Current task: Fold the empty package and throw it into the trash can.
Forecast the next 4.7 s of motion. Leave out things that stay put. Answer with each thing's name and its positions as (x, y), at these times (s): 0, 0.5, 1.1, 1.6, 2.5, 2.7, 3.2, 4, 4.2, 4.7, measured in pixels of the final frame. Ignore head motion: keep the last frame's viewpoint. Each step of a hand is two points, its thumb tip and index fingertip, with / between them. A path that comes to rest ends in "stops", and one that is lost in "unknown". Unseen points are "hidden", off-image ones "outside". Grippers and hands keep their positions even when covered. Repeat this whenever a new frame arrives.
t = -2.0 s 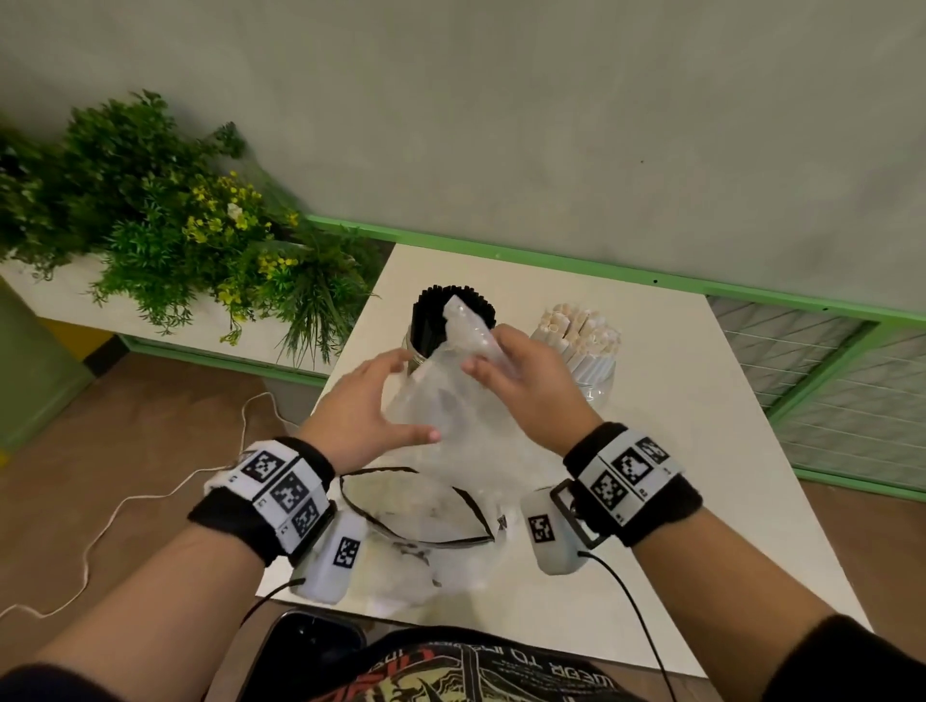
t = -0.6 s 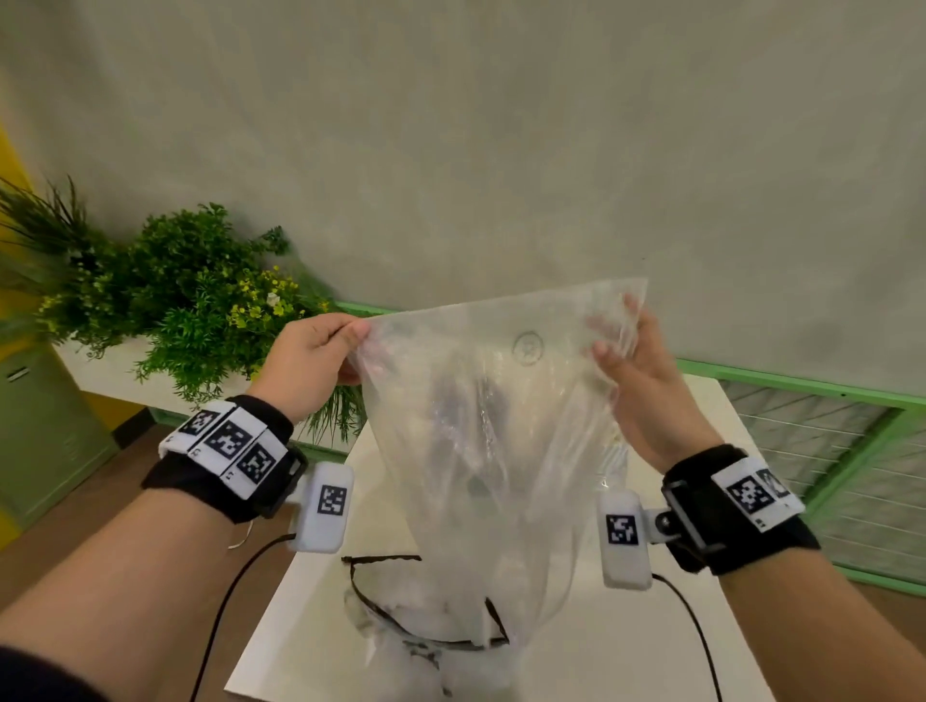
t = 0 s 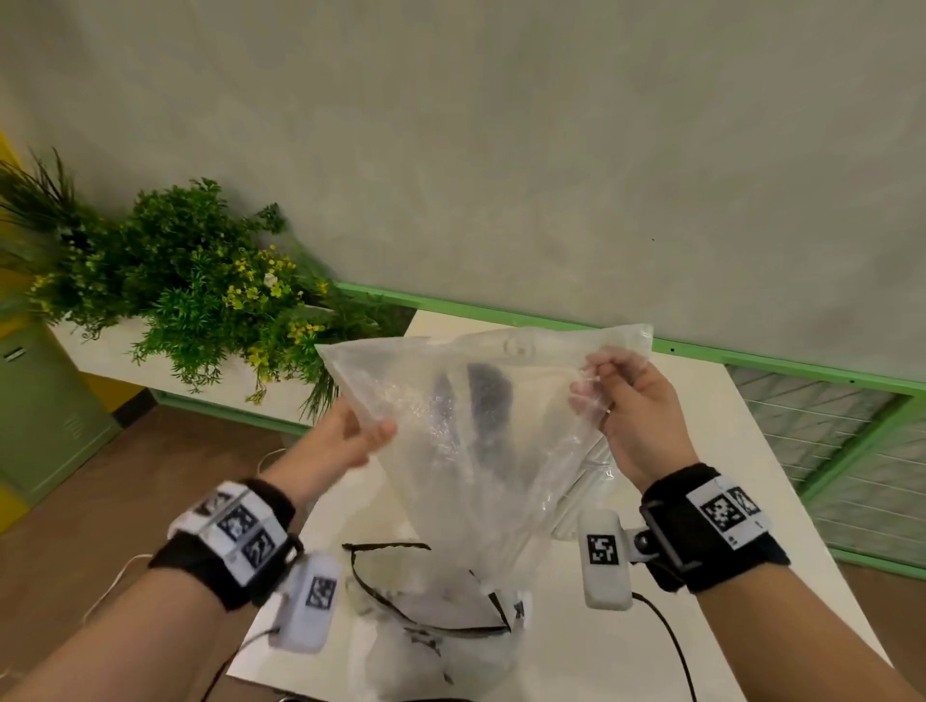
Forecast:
clear plastic bag: (477, 434) (467, 386) (437, 377) (454, 422) (470, 427) (476, 416) (495, 406) (471, 406) (484, 433) (475, 437)
left hand: (402, 416)/(386, 390) (382, 396)/(390, 407) (313, 333)/(322, 337) (342, 446)/(351, 455) (352, 399)/(348, 374) (360, 398)/(344, 371) (405, 361)/(426, 341) (418, 353)/(397, 312) (503, 477)/(485, 353) (433, 422)/(447, 408)
right hand: (601, 368)/(590, 360) (544, 453)/(558, 416) (569, 444)/(568, 450) (568, 458)/(564, 469) (569, 442)/(568, 389) (591, 402)/(578, 400) (541, 443)/(539, 438) (530, 450)/(519, 431) (535, 453)/(506, 436) (477, 476)/(479, 409)

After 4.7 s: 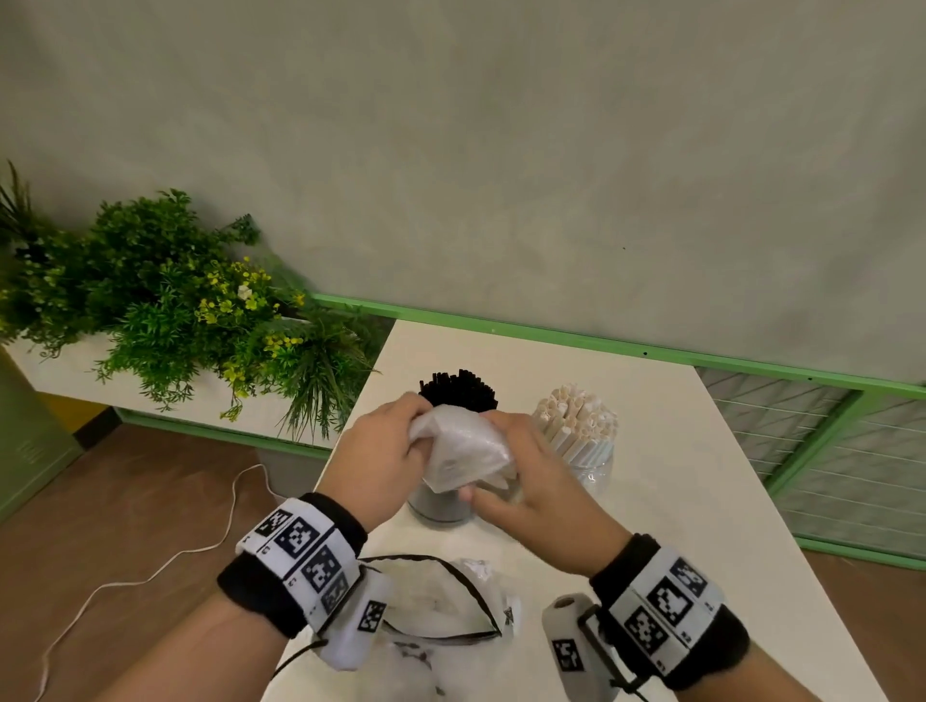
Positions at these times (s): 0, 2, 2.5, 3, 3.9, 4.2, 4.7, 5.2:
clear plastic bag: (463, 449) hidden outside outside outside outside hidden hidden
translucent bag with black zip edge: (434, 625) (434, 625) (434, 625) (434, 625) (460, 590) (467, 604) (449, 616) (462, 643)

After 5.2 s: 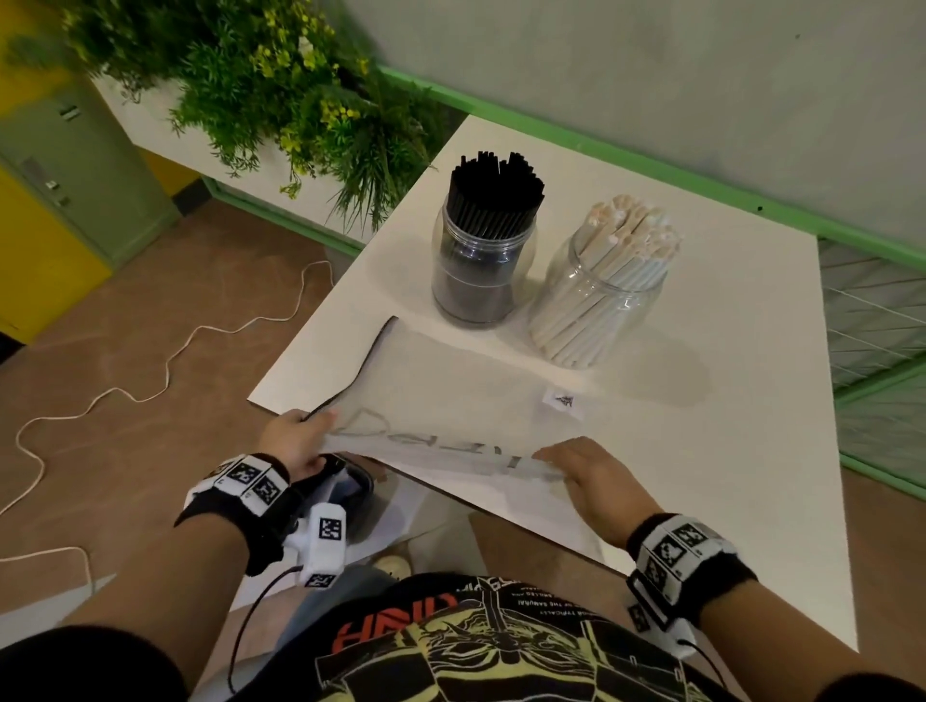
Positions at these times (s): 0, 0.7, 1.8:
translucent bag with black zip edge: (451, 412) (467, 425) (468, 402)
left hand: (336, 410)/(323, 430) (399, 449)/(379, 406) (463, 396)/(462, 397)
right hand: (564, 470)/(536, 450) (567, 439)/(557, 450) (508, 391)/(487, 342)

